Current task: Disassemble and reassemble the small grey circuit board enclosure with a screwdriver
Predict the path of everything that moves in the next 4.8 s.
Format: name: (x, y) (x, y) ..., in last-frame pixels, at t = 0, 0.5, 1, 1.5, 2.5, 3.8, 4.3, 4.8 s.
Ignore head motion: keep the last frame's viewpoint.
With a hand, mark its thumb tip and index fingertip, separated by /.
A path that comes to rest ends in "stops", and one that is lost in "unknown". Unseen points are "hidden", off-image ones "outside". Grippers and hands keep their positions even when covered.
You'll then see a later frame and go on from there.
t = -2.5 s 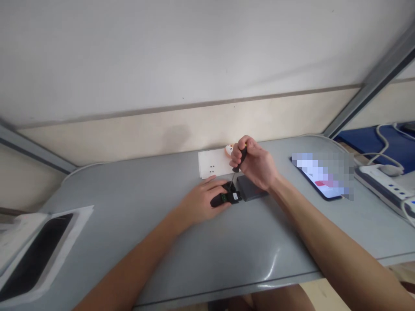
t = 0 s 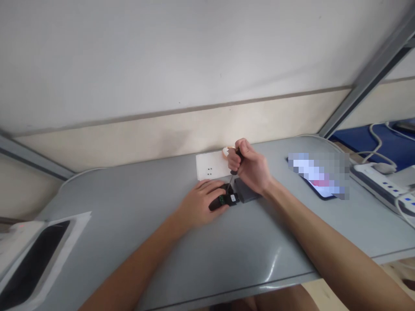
left hand: (227, 204)/(229, 197) (227, 204)/(228, 197) (227, 204)/(227, 197) (226, 204)/(227, 198) (226, 205)/(227, 198) (226, 205)/(227, 198) (226, 205)/(227, 190) (225, 204)/(228, 186)
right hand: (239, 141)/(241, 152) (242, 140)/(241, 151) (243, 139)/(236, 149) (243, 138)/(238, 149) (240, 142)/(237, 147) (238, 143)/(239, 152) (237, 144)/(232, 151) (237, 143)/(226, 150)

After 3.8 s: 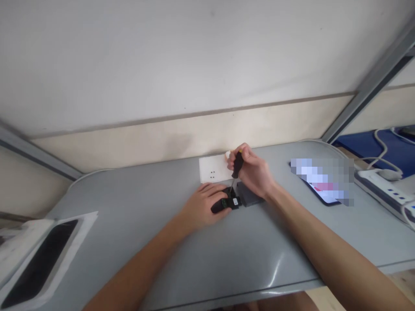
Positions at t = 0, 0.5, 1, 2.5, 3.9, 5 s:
left hand: (229, 207)/(230, 201) (229, 208)/(230, 193) (228, 206)/(231, 189) (228, 207)/(228, 193) (228, 207)/(228, 195) (224, 199)/(225, 198)
right hand: (241, 147)/(242, 156) (240, 148)/(235, 155) (240, 147)/(229, 154) (239, 149)/(232, 156) (238, 151)/(231, 157) (246, 146)/(239, 152)

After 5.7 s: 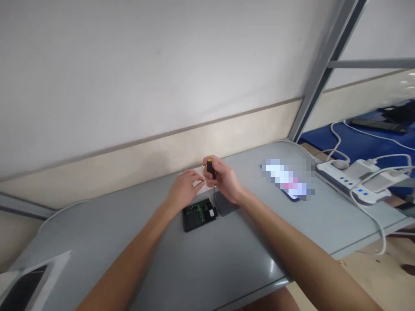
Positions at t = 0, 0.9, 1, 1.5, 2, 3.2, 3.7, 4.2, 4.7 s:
black and yellow screwdriver: (212, 173) (211, 177) (211, 178) (211, 178) (212, 177) (204, 194) (209, 201) (211, 204) (213, 199)
left hand: (204, 183)/(205, 185) (171, 213)/(195, 199) (171, 213)/(194, 201) (171, 211)/(190, 203) (172, 210)/(191, 199) (204, 226)/(208, 204) (206, 227)/(205, 209) (203, 228)/(200, 207) (194, 221)/(194, 207)
right hand: (210, 159)/(206, 166) (208, 162)/(213, 168) (207, 164)/(212, 169) (208, 163)/(212, 169) (207, 164)/(213, 169) (194, 196)/(198, 198) (205, 215)/(203, 208) (214, 217)/(203, 209) (212, 211)/(206, 203)

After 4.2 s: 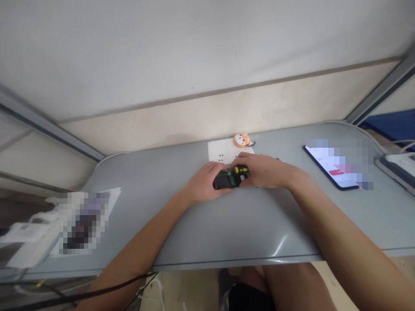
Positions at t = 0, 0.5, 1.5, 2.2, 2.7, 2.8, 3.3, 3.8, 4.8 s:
black and yellow screwdriver: (242, 171) (246, 167) (236, 152) (232, 148) (231, 146) (230, 145) (230, 146) (232, 150) (236, 147)
left hand: (231, 192)/(229, 173) (223, 184)/(223, 172) (228, 187)/(224, 175) stops
right hand: (244, 184)/(233, 174) (243, 177)/(238, 170) (243, 135)/(238, 146) (234, 129)/(234, 139) (237, 125)/(237, 136) (238, 124)/(234, 136) (240, 123)/(235, 136) (242, 121)/(239, 137) (247, 116)/(239, 134)

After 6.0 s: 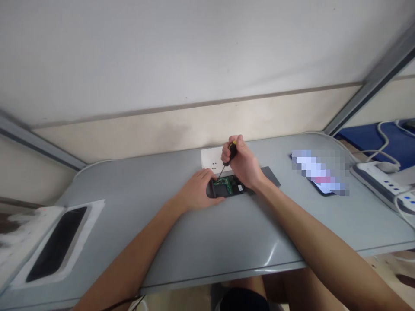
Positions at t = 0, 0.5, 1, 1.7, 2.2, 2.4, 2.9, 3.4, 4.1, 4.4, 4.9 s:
right hand: (237, 132)/(233, 145) (235, 136)/(226, 145) (233, 136)/(225, 146) (233, 139)/(227, 147) (237, 134)/(235, 145) (234, 138)/(232, 146) (238, 133)/(228, 142) (231, 140)/(225, 146) (237, 133)/(227, 147) (230, 137)/(231, 148) (237, 134)/(235, 146)

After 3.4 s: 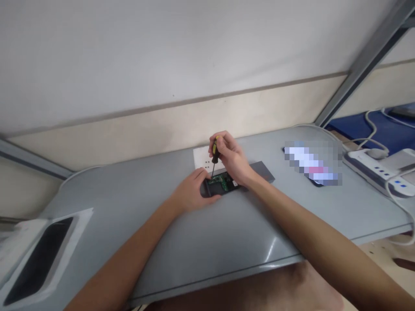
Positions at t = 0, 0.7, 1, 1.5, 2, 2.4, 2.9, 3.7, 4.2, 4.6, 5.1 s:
black and yellow screwdriver: (215, 155) (218, 152) (218, 156) (220, 155) (223, 154) (220, 153) (219, 153) (220, 155) (221, 154) stops
right hand: (219, 134)/(215, 141) (225, 126)/(216, 142) (218, 131)/(221, 143) (225, 128)/(225, 141) (225, 128)/(225, 140) (227, 128)/(220, 135) (229, 127)/(218, 136) (217, 135)/(222, 142) (221, 133)/(226, 141) (222, 132)/(223, 139) (229, 128)/(227, 139)

